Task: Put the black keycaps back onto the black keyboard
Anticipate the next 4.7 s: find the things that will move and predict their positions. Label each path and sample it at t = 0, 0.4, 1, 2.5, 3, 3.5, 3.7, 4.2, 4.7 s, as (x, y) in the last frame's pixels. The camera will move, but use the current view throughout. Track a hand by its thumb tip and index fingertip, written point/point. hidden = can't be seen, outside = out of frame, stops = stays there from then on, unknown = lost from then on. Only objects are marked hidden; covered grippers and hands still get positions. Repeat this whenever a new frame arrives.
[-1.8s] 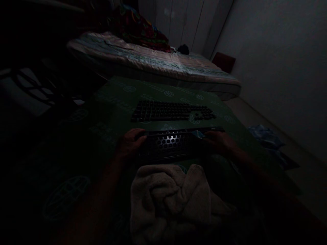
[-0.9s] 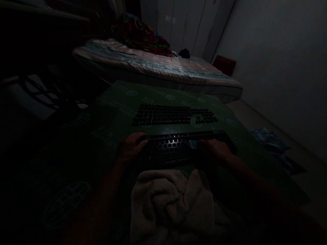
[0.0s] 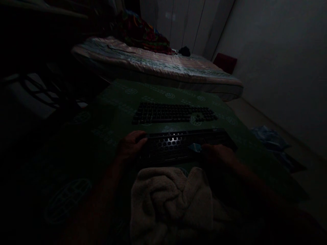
small blue cleaning brush: (196, 148) (203, 145) (191, 146) hidden hidden hidden (190, 140) (187, 147) (191, 143)
right hand: (205, 153)/(203, 149) (209, 150)/(206, 146) (200, 152)/(196, 146) unknown

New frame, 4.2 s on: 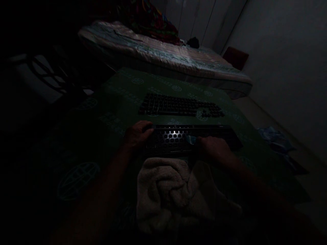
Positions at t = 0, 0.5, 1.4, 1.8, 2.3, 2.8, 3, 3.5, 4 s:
small blue cleaning brush: (192, 140) (196, 136) (194, 137) (193, 137) (197, 145) (190, 133) (189, 135) (192, 144) (188, 131)
right hand: (200, 148)/(200, 148) (205, 141)/(204, 137) unknown

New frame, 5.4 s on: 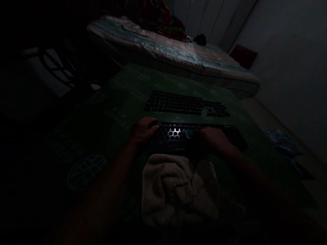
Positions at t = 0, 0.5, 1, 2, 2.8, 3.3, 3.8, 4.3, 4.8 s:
small blue cleaning brush: (189, 133) (193, 134) (188, 134) (192, 131) (188, 136) (187, 132) (183, 138) (184, 131) (178, 143)
right hand: (198, 140)/(198, 139) (204, 140)/(203, 139) (198, 140)/(197, 138) (200, 139)/(198, 136) (198, 142)/(198, 142) (193, 138)/(194, 139) (193, 148)/(194, 149) (190, 138)/(190, 139) (187, 148)/(188, 150)

